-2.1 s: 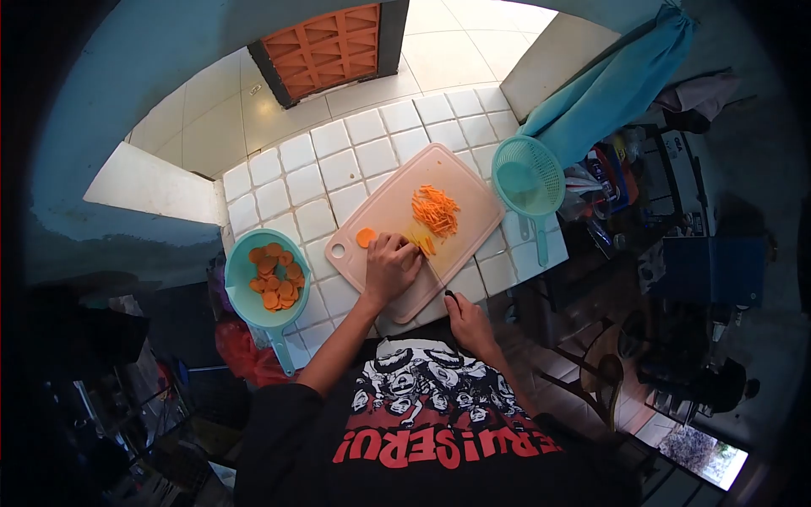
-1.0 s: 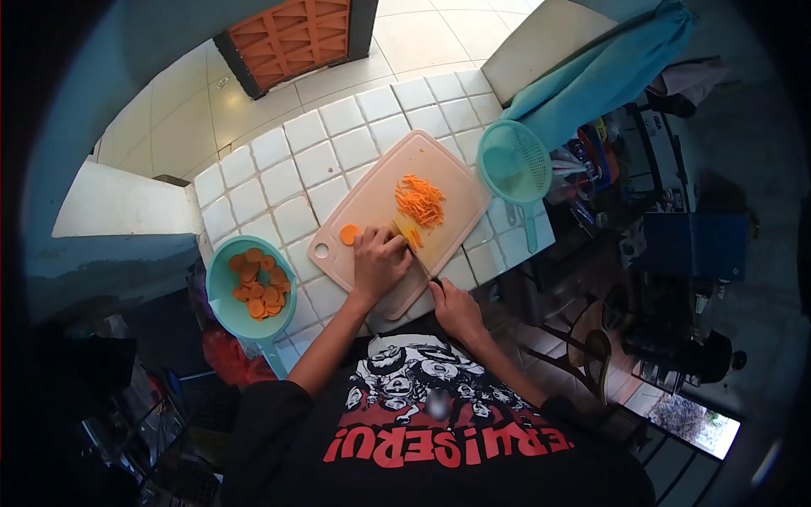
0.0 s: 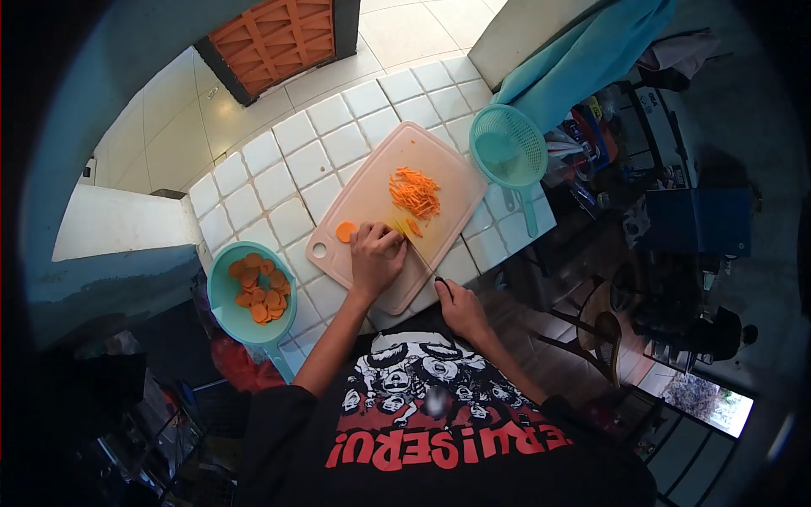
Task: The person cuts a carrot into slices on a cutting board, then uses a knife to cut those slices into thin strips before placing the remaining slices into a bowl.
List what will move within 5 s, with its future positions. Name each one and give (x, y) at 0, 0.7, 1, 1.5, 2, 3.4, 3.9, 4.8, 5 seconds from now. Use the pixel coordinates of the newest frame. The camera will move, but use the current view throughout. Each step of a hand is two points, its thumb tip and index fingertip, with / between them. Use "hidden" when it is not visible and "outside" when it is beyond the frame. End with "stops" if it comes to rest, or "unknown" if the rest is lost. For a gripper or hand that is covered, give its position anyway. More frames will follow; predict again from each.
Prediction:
black-handled kitchen knife: (427, 265) (434, 265) (427, 266) (432, 267) (427, 267) (422, 262) (433, 249) (424, 257) (417, 262)
round carrot slice: (346, 232) (346, 232) (346, 232) (346, 232) (346, 232) (346, 232) (346, 232) (382, 248) (382, 246)
left hand: (404, 245)/(400, 241) (404, 243)/(400, 242) (404, 244)/(399, 242) (405, 244)/(401, 242) (405, 245)/(401, 242) (403, 245)/(399, 242) (393, 237)/(394, 232) (384, 253)/(370, 237) (382, 260)/(374, 242)
right hand: (437, 282)/(441, 291) (443, 279)/(447, 291) (435, 283)/(442, 293) (444, 285)/(447, 296) (439, 282)/(443, 293) (433, 279)/(439, 289) (438, 265)/(435, 275) (434, 279)/(439, 288) (426, 284)/(428, 294)

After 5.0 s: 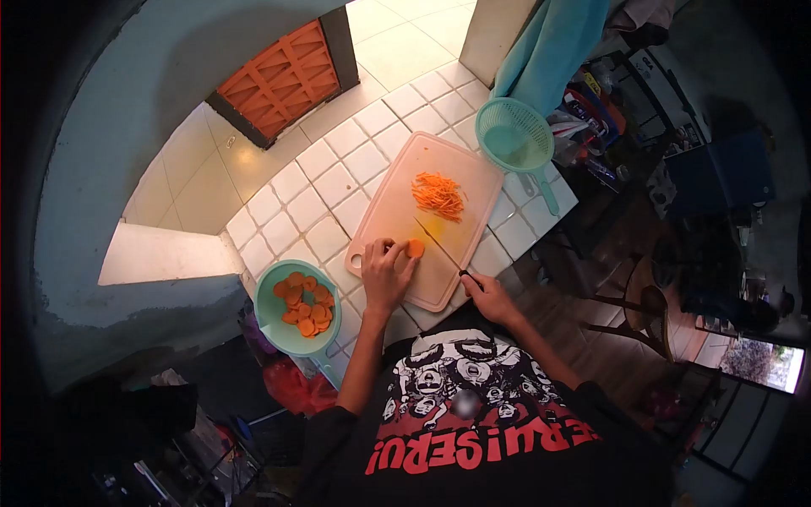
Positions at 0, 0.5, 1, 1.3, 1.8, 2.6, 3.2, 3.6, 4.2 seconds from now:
black-handled kitchen knife: (450, 259) (442, 261) (456, 247) (463, 243) (464, 238) (441, 263) (437, 268) (446, 267) (464, 250)
half-moon carrot slice: hidden hidden hidden hidden hidden hidden hidden (424, 235) (406, 223)
left hand: (416, 260)/(406, 244) (414, 250)/(405, 243) (431, 246)/(432, 223) (435, 247)/(441, 219) (421, 239)/(418, 223) (414, 255)/(405, 242) (416, 255)/(407, 245) (417, 255)/(407, 246) (411, 228)/(401, 214)
right hand: (461, 278)/(466, 289) (457, 280)/(462, 296) (470, 267)/(466, 289) (476, 263)/(468, 285) (477, 262)/(469, 283) (456, 280)/(459, 290) (449, 282)/(454, 290) (458, 281)/(465, 294) (474, 271)/(478, 286)

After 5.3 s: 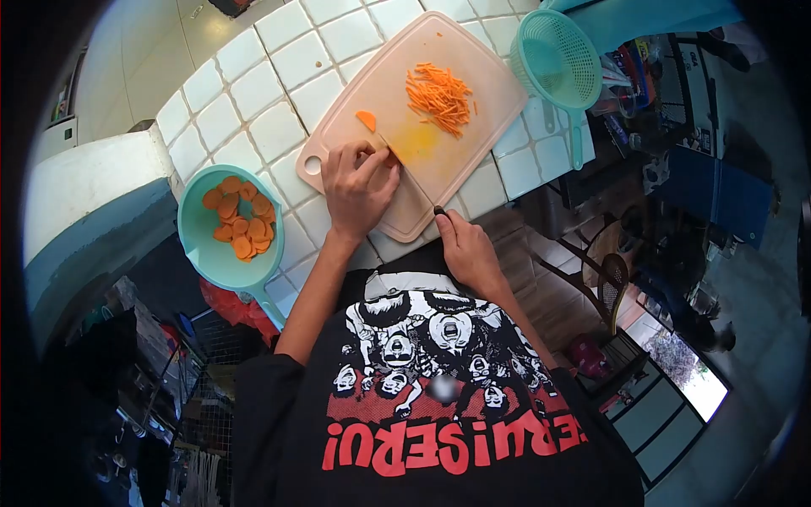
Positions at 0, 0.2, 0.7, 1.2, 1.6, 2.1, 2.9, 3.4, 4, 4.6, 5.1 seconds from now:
black-handled kitchen knife: (423, 193) (423, 194) (424, 195) (430, 199) (437, 198) (429, 194) (421, 180) (429, 188) (422, 183) (456, 165) (450, 170)
left hand: (392, 170)/(385, 154) (390, 169)/(384, 154) (393, 170)/(383, 157) (391, 168)/(383, 156) (395, 166)/(386, 156) (398, 164)/(390, 153) (396, 168)/(389, 157) (396, 166)/(389, 155) (395, 167)/(388, 157) (405, 161)/(396, 154) (409, 161)/(399, 152)
right hand: (440, 216)/(446, 228) (441, 217)/(447, 227) (438, 217)/(448, 230) (446, 222)/(455, 235) (451, 219)/(457, 232) (445, 215)/(450, 227) (437, 206)/(447, 215) (447, 211)/(454, 223) (439, 210)/(450, 219) (469, 184)/(474, 196) (471, 183)/(477, 189)

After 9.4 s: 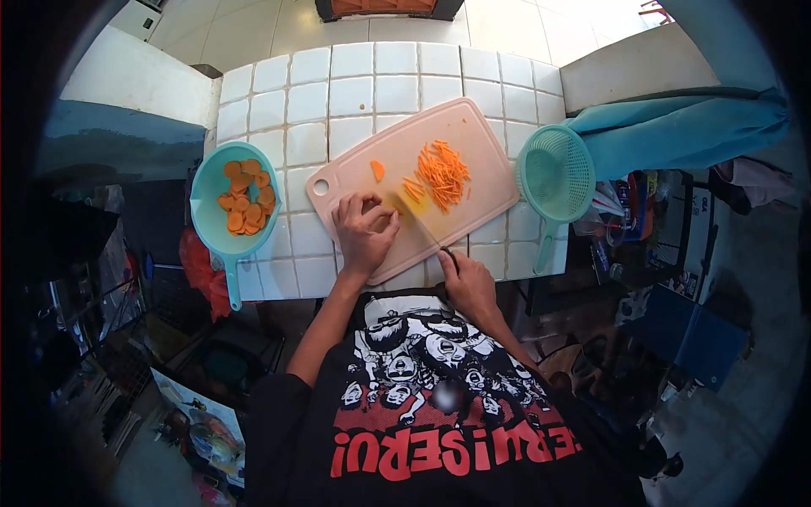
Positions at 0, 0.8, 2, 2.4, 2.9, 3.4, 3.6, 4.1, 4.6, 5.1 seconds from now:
black-handled kitchen knife: (428, 234) (430, 237) (421, 243) (443, 231) (461, 224) (463, 224) (443, 233) (440, 224) (413, 249) (396, 247)
half-moon carrot slice: (378, 170) (378, 170) (378, 170) (378, 170) (378, 170) (380, 172) (379, 174) (381, 175) (383, 211) (384, 208)
left hand: (395, 218)/(391, 215) (392, 218)/(389, 214) (393, 219)/(390, 216) (398, 212)/(394, 209) (426, 203)/(438, 188) (381, 171)/(400, 151) (377, 180)/(385, 170) (388, 182)/(385, 176) (380, 216)/(384, 201) (383, 218)/(382, 207)
right hand: (439, 258)/(449, 270) (440, 256)/(448, 268) (431, 260)/(438, 272) (453, 252)/(458, 264) (468, 254)/(479, 257) (469, 256)/(474, 260) (452, 260)/(457, 257) (444, 253)/(443, 250) (414, 273)/(408, 279) (397, 276)/(400, 277)

